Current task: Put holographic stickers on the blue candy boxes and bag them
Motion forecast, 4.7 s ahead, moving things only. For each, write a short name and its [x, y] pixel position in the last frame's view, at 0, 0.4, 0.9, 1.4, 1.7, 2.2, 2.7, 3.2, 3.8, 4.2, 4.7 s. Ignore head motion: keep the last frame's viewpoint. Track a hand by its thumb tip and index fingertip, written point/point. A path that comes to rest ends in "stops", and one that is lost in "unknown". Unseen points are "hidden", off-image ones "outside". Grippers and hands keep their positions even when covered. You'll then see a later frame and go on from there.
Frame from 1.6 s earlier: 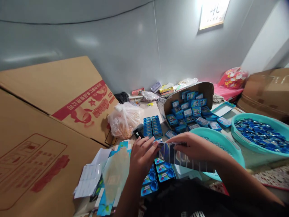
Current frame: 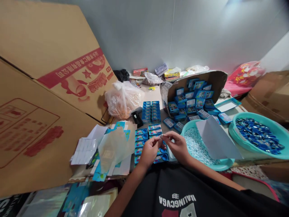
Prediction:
holographic sticker sheet with white backing: [217, 139] [217, 139] [217, 139] [217, 139] [210, 137] [191, 121] [169, 128] [168, 138] [169, 143] [178, 147] [184, 157]
small holographic sticker: [161, 138] [160, 141] [161, 142] [158, 144] stops
left hand: [164, 140]/[165, 139] [161, 141]/[160, 136] [161, 143]/[155, 140] [150, 137]/[149, 137] [137, 133]/[136, 132] [165, 127]/[149, 116] [159, 124]/[154, 111] [155, 136]/[161, 126] [149, 138]/[153, 127] [159, 139]/[163, 134] [170, 144]/[169, 138]
right hand: [164, 137]/[163, 138] [165, 139]/[167, 140] [165, 140]/[167, 144] [180, 137]/[185, 139] [216, 133]/[224, 127] [200, 128]/[192, 127] [182, 136]/[185, 140] [177, 156]/[167, 118] [168, 135]/[164, 134] [170, 135]/[163, 137] [175, 141]/[175, 148]

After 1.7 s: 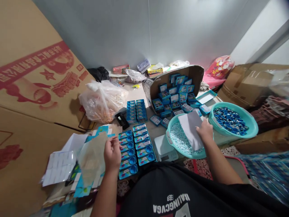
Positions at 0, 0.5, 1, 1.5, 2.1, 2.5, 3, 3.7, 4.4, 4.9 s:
holographic sticker sheet with white backing: [192, 129] [170, 119] [145, 131] [141, 144] [146, 147] [155, 150] [161, 160] [161, 150] [152, 145] [151, 145]
left hand: [118, 138]/[117, 137] [146, 128]/[130, 117] [138, 126]/[132, 113] [133, 140]/[137, 129] [126, 144]/[130, 131] [139, 142]/[141, 137] [150, 146]/[149, 140] [149, 141]/[151, 133] [149, 156]/[147, 147] [144, 150]/[146, 147]
right hand: [197, 125]/[203, 119] [180, 124]/[173, 124] [160, 136]/[164, 140] [155, 159]/[143, 120] [148, 136]/[145, 135] [149, 137]/[142, 140] [153, 143]/[154, 150] [154, 132]/[154, 137] [149, 131]/[150, 136] [148, 131]/[150, 137]

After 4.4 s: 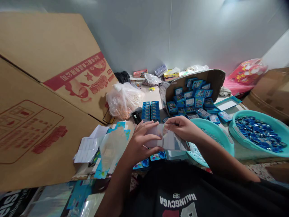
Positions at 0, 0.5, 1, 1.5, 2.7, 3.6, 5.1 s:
holographic sticker sheet with white backing: [167, 137] [167, 138] [164, 133] [201, 133] [210, 138] stops
small holographic sticker: hidden hidden [151, 135] [148, 136] [159, 145] [160, 147] [158, 149]
left hand: [162, 149]/[161, 141] [158, 142]/[160, 141] [152, 133]/[153, 133] [141, 135]/[141, 136] [154, 148]/[158, 146] [159, 145]/[159, 147] [154, 136]/[153, 138]
right hand: [165, 126]/[165, 131] [163, 126]/[164, 132] [163, 123]/[164, 128] [207, 125]/[211, 121] [161, 144]/[161, 144] [160, 145]/[163, 145] [164, 144]/[172, 148]

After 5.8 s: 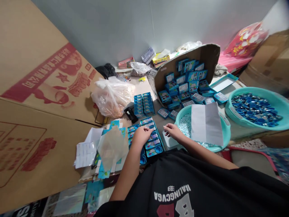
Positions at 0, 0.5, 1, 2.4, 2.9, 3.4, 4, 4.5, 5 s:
small holographic sticker: [150, 130] [150, 130] [150, 130] [154, 128] [152, 128] [153, 129] [160, 114] [152, 126] [153, 129]
left hand: [153, 129]/[151, 133] [150, 130]/[150, 133] [153, 125]/[152, 125] [156, 122]/[155, 120] [153, 124]/[151, 122] [153, 125]/[146, 128] [158, 113]/[145, 117] [144, 127]/[133, 132] [144, 130]/[132, 136]
right hand: [162, 127]/[165, 129] [162, 127]/[165, 129] [160, 125]/[161, 127] [157, 134]/[154, 124] [153, 134]/[150, 124] [150, 133]/[150, 127] [153, 133]/[151, 124] [161, 119]/[152, 119] [170, 109]/[150, 124]

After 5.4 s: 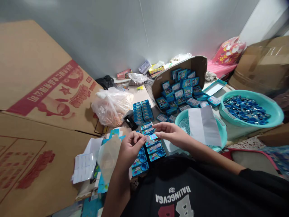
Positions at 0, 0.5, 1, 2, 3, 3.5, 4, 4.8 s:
holographic sticker sheet with white backing: [204, 127] [204, 127] [204, 127] [204, 127] [204, 124] [204, 126] [165, 128] [147, 139]
small holographic sticker: [151, 137] [151, 129] [150, 131] [151, 135] stops
left hand: [146, 137]/[135, 143] [148, 131]/[139, 135] [149, 133]/[143, 135] [152, 137]/[155, 135] [166, 148]/[154, 137] [167, 151]/[156, 141] [165, 143]/[158, 132] [153, 148]/[146, 141]
right hand: [155, 134]/[151, 128] [153, 129]/[152, 126] [154, 131]/[152, 126] [156, 134]/[161, 139] [199, 122]/[205, 110] [210, 118]/[214, 108] [180, 137]/[174, 133] [151, 139]/[147, 135]

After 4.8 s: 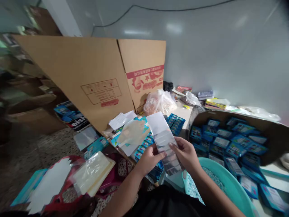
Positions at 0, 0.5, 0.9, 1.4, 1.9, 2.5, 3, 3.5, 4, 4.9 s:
holographic sticker sheet with white backing: [164, 143] [178, 163] [166, 142] [153, 147] [140, 165] [127, 138] [140, 128] [140, 131] stops
small holographic sticker: hidden hidden hidden hidden [144, 142] [159, 149] [185, 153] [164, 148] [164, 157] [164, 167]
left hand: [166, 151]/[164, 143] [164, 148]/[168, 141] [154, 138]/[143, 125] [147, 147]/[150, 142] [133, 153]/[137, 149] [119, 137]/[121, 136] [148, 129]/[149, 124] [168, 149]/[171, 149] [164, 152]/[164, 151] [161, 161]/[159, 161]
right hand: [171, 144]/[169, 140] [174, 150]/[169, 153] [174, 139]/[172, 141] [161, 141]/[158, 131] [145, 145]/[140, 142] [156, 151]/[160, 152] [177, 151]/[180, 153] [171, 149]/[166, 149] [166, 160]/[165, 153] [166, 169]/[163, 168]

